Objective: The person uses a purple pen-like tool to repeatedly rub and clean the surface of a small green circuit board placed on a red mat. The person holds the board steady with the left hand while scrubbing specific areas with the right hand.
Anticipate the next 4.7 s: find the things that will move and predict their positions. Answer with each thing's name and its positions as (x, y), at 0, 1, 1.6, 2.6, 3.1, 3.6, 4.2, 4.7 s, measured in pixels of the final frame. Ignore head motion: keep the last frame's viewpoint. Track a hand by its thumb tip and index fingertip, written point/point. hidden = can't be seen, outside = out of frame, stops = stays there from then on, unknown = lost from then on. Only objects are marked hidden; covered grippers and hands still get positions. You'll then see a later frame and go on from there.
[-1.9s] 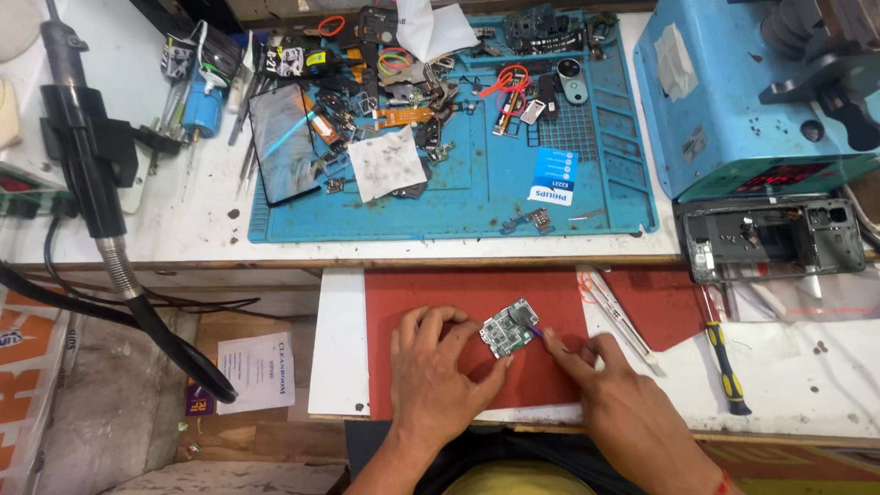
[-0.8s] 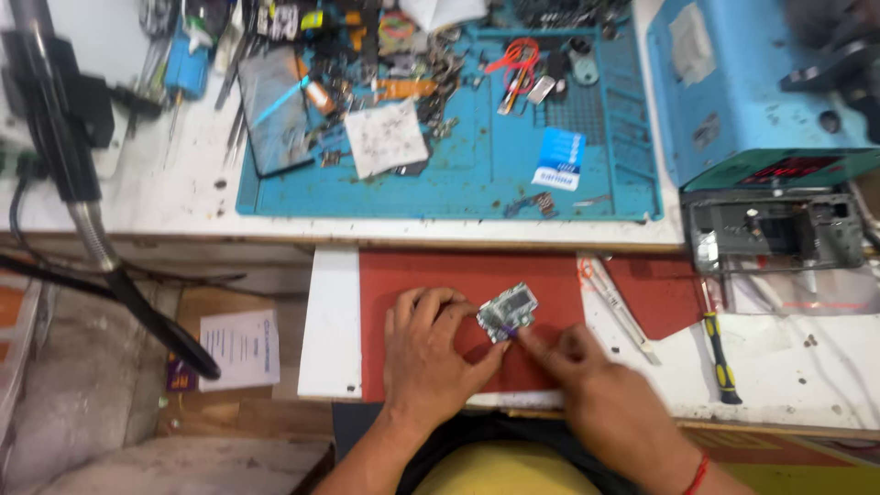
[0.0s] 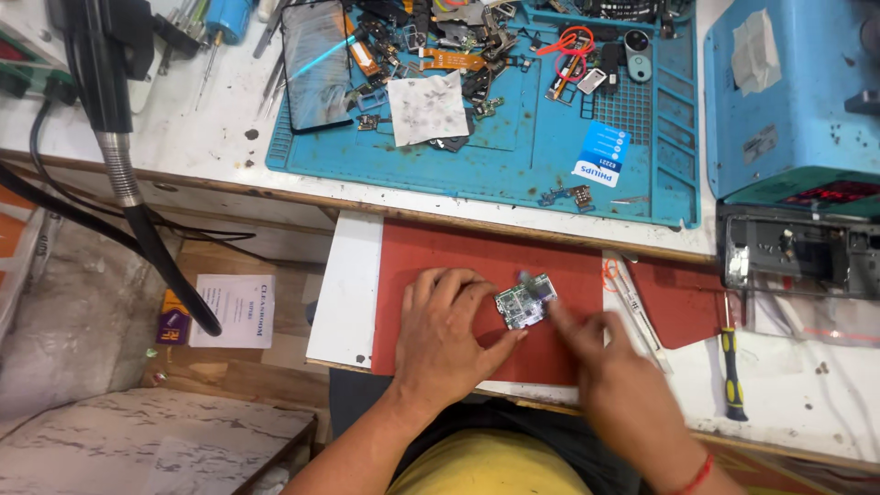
small purple-handled brush: (545, 297) (540, 310) (573, 297) (536, 306) (537, 310) (552, 301) (539, 326) (520, 309)
right hand: (591, 363)/(556, 302) (588, 376)/(549, 314) (617, 364)/(589, 295) (588, 371)/(550, 304) (583, 378)/(551, 309) (594, 367)/(568, 300) (603, 381)/(553, 318) (537, 398)/(544, 306)

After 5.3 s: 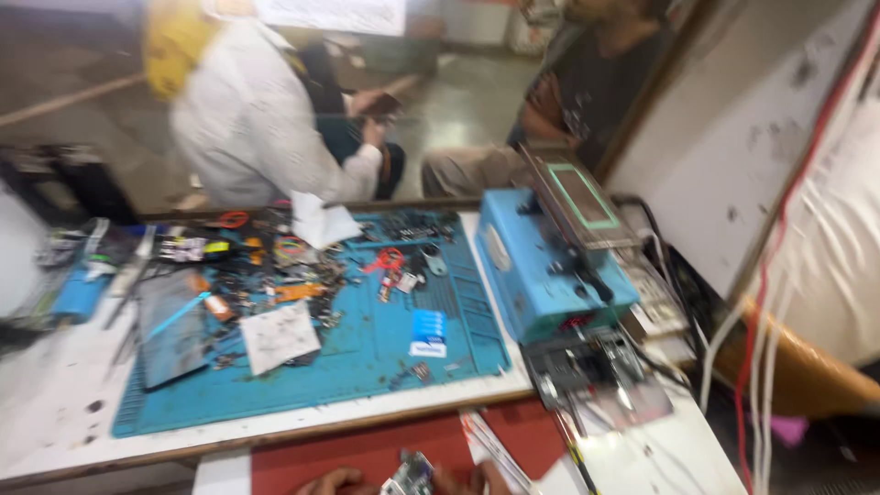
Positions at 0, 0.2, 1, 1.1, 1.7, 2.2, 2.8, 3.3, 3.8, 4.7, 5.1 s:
small purple-handled brush: (421, 469) (425, 443) outside (406, 486) outside outside (408, 477) outside outside outside (425, 462)
left hand: (367, 480)/(360, 467) (367, 492)/(364, 474) outside/(358, 493) outside outside outside/(359, 494) outside/(358, 492) outside/(360, 488) outside/(362, 485) outside/(363, 473) outside/(368, 478)
right hand: (467, 493)/(440, 456) (462, 472)/(442, 431) outside/(410, 493) outside/(418, 475) outside/(414, 490) outside/(411, 487) outside/(418, 492) outside/(415, 491) outside/(435, 479) outside/(416, 493) outside/(432, 472)

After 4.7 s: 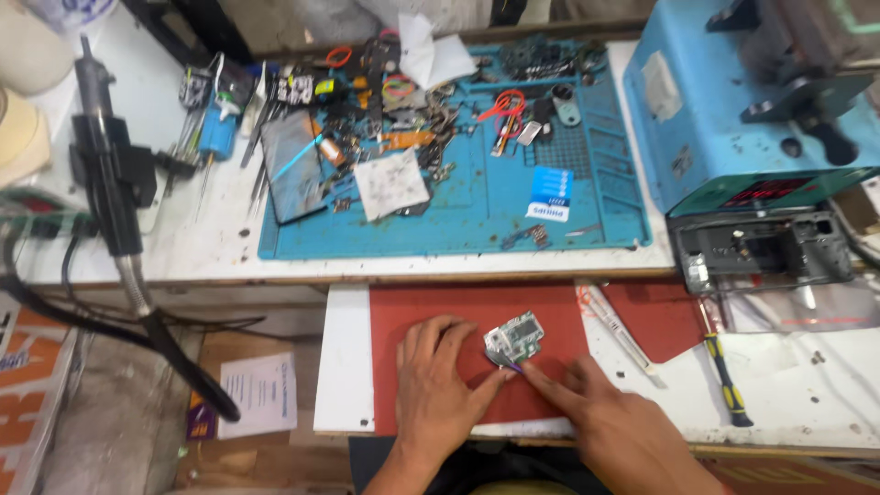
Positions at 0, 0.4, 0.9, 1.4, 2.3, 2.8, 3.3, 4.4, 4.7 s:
small purple-handled brush: (512, 366) (539, 324) (519, 351) (508, 362) (530, 359) (520, 353) (520, 357) (532, 347) (533, 367)
left hand: (507, 372)/(474, 325) (508, 372)/(479, 331) (510, 371)/(478, 342) (507, 374)/(474, 348) (504, 374)/(476, 339) (500, 375)/(473, 341) (503, 375)/(477, 340) (507, 379)/(477, 340) (509, 381)/(474, 331)
right hand: (586, 408)/(527, 351) (595, 401)/(546, 335) (577, 394)/(533, 340) (584, 404)/(532, 343) (589, 408)/(548, 351) (582, 400)/(539, 349) (584, 398)/(537, 344) (579, 396)/(538, 350) (595, 410)/(549, 359)

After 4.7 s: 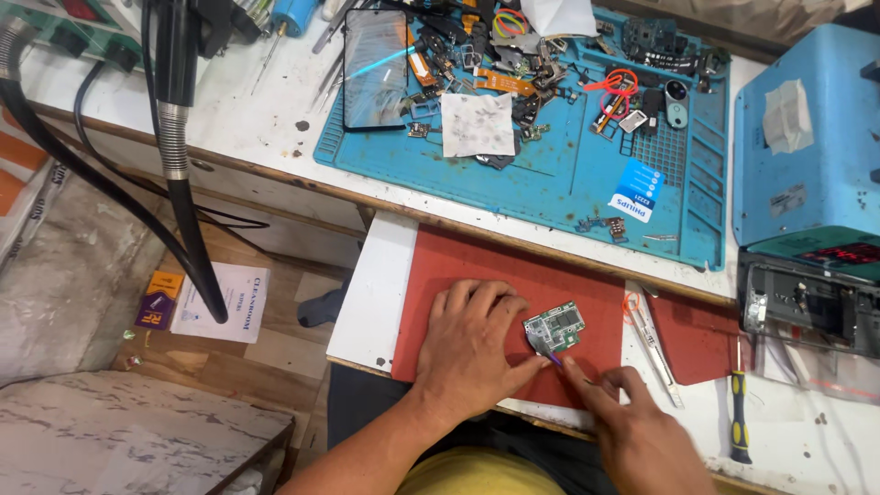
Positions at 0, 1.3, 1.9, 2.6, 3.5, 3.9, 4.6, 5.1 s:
small purple-handled brush: (553, 356) (578, 335) (543, 339) (568, 330) (567, 311) (553, 348) (557, 312) (559, 336)
left hand: (542, 364)/(519, 306) (536, 361)/(519, 320) (542, 359)/(518, 328) (554, 354)/(524, 316) (548, 359)/(518, 317) (548, 353)/(521, 315) (544, 358)/(519, 322) (545, 359)/(520, 323)
right hand: (603, 413)/(573, 353) (615, 408)/(585, 346) (600, 384)/(571, 325) (604, 389)/(585, 324) (604, 394)/(576, 316) (603, 407)/(571, 337) (606, 394)/(574, 322) (600, 398)/(567, 335)

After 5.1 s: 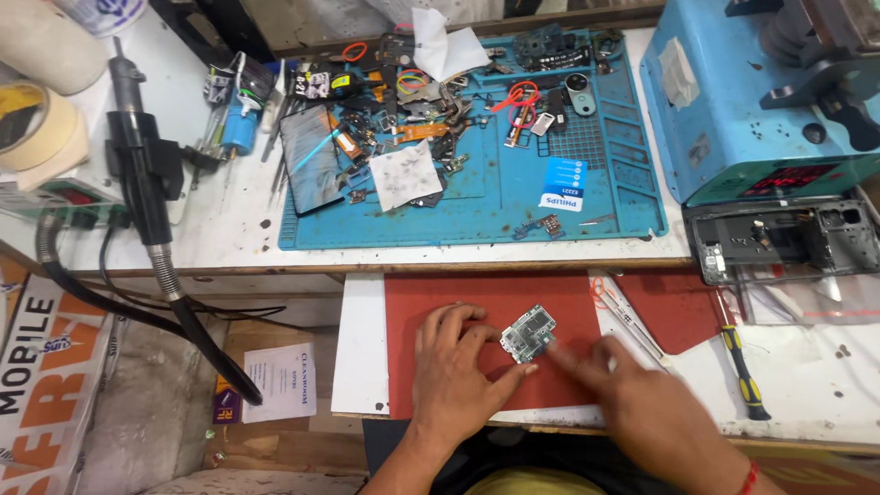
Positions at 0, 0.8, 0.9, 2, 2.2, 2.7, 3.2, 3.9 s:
small purple-handled brush: (542, 344) (542, 354) (551, 359) (549, 324) (540, 348) (546, 322) (544, 317) (516, 338)
right hand: (599, 395)/(549, 340) (618, 400)/(558, 345) (620, 401)/(555, 344) (609, 380)/(563, 323) (598, 383)/(556, 328) (604, 378)/(560, 322) (595, 382)/(551, 325) (586, 397)/(535, 343)

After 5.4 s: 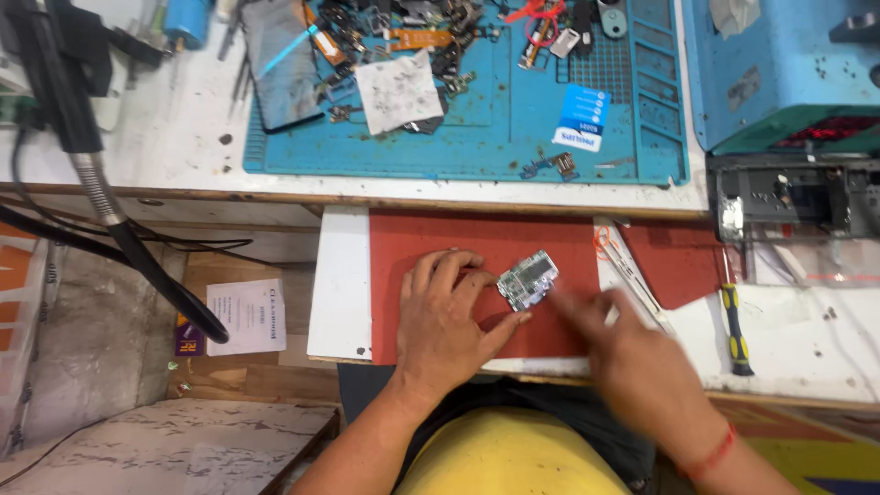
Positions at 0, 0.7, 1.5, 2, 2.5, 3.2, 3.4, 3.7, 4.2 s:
small purple-handled brush: (545, 287) (554, 268) (515, 291) (547, 289) (532, 301) (558, 306) (533, 290) (531, 314) (539, 286)
right hand: (595, 347)/(552, 292) (602, 341)/(561, 279) (590, 345)/(539, 293) (600, 348)/(557, 288) (589, 349)/(550, 292) (613, 355)/(577, 292) (593, 348)/(549, 291) (602, 355)/(558, 293) (597, 329)/(559, 267)

